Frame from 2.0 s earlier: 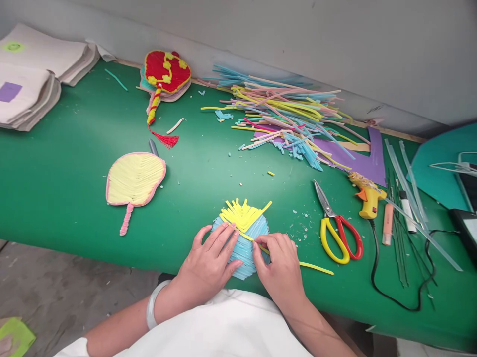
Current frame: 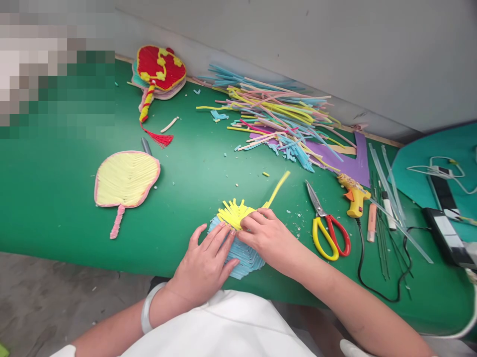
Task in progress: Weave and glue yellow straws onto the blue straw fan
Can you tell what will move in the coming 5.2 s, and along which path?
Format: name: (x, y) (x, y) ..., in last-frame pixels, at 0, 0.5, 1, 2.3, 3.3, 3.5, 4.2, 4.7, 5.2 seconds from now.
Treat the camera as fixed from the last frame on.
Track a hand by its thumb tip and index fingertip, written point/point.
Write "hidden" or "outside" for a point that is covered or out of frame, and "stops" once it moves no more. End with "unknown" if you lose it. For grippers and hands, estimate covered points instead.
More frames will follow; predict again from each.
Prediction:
right hand: (241, 235)/(242, 240) (264, 219)/(262, 222) (264, 216)/(263, 214) (262, 213)/(261, 210) (268, 218)/(262, 212) (269, 216)/(263, 211) (231, 263)/(233, 225) stops

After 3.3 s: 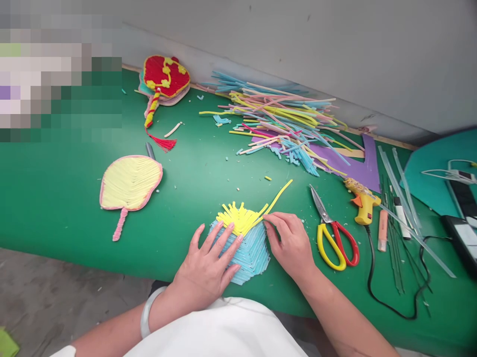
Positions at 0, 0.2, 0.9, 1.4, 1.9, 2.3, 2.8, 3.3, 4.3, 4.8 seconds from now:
left hand: (240, 264)/(243, 239) (240, 264)/(244, 239) (239, 266)/(241, 239) (235, 262)/(233, 235) (227, 262)/(233, 239) (230, 262)/(234, 236) (231, 259)/(233, 235) (232, 258)/(233, 233) (231, 255)/(227, 228) (228, 253)/(226, 229)
right hand: (269, 224)/(263, 217) (270, 222)/(264, 216) (231, 269)/(234, 230) (229, 272)/(233, 232) (228, 271)/(233, 231) (227, 269)/(232, 231) (227, 269)/(232, 232) (227, 266)/(232, 231) stops

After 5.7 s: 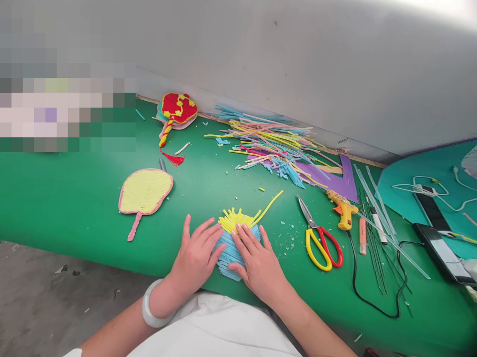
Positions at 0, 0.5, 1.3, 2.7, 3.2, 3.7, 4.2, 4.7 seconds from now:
left hand: (222, 243)/(226, 232) (217, 224)/(217, 220) (217, 223)/(216, 223) (218, 220)/(217, 223) (225, 227)/(232, 214) (241, 246)/(240, 221) (229, 243)/(242, 227) (230, 243)/(239, 234)
right hand: (228, 263)/(231, 234) (228, 262)/(231, 233) (228, 263)/(231, 233) (228, 263)/(231, 233) (228, 262)/(231, 233) (228, 262)/(231, 232) (233, 253)/(232, 229) (268, 231)/(264, 225)

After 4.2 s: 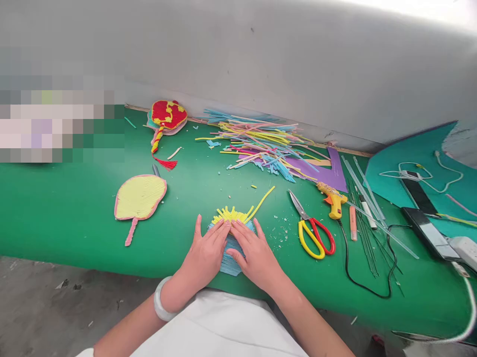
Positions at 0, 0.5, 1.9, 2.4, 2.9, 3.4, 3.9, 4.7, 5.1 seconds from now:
long yellow straw: (248, 219) (247, 219) (250, 218) (252, 217) (250, 219) (251, 228) (248, 230) stops
yellow hot glue gun: (334, 199) (334, 199) hidden (359, 196) (338, 221) (264, 244) (234, 237) stops
left hand: (224, 241)/(235, 224) (224, 241)/(233, 230) (225, 235)/(228, 233) (230, 234)/(232, 235) (229, 236)/(232, 242) (228, 260)/(231, 251) (236, 273)/(230, 245) stops
right hand: (228, 250)/(226, 226) (260, 226)/(256, 221) unknown

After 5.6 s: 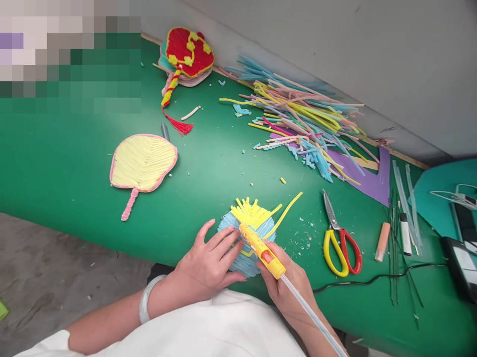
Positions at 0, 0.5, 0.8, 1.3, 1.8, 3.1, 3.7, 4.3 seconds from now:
yellow hot glue gun: (264, 254) (269, 258) (272, 261) (277, 266) (280, 268) (294, 270) (296, 263) (301, 260)
right hand: (263, 263)/(262, 242) (267, 266)/(266, 245) (268, 268)/(267, 247) (272, 273)/(271, 251) (275, 277)/(275, 254) (283, 277)/(282, 256) (284, 271)/(282, 252) (288, 266)/(286, 248)

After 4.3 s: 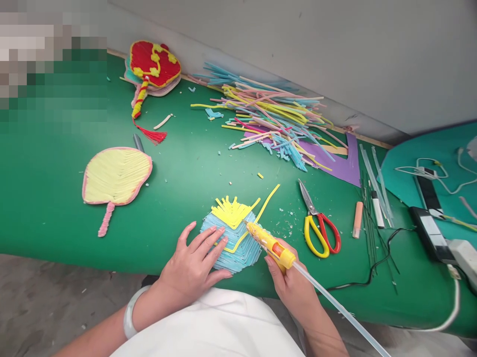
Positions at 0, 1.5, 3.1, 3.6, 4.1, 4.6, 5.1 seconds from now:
long yellow straw: (253, 224) (253, 224) (253, 224) (253, 224) (255, 223) (252, 214) (254, 212)
yellow hot glue gun: (274, 247) (280, 238) (344, 197) (341, 199) stops
left hand: (231, 269)/(229, 242) (232, 268)/(230, 242) (228, 278)/(232, 265) (230, 279)/(233, 266) (230, 278)/(232, 265) (229, 278)/(231, 266) (231, 265)/(238, 255)
right hand: (270, 256)/(268, 240) (273, 248)/(275, 232) (347, 192)/(340, 207) (259, 244)/(253, 241) (237, 244)/(233, 245) (236, 232)/(231, 232) (274, 191)/(276, 205)

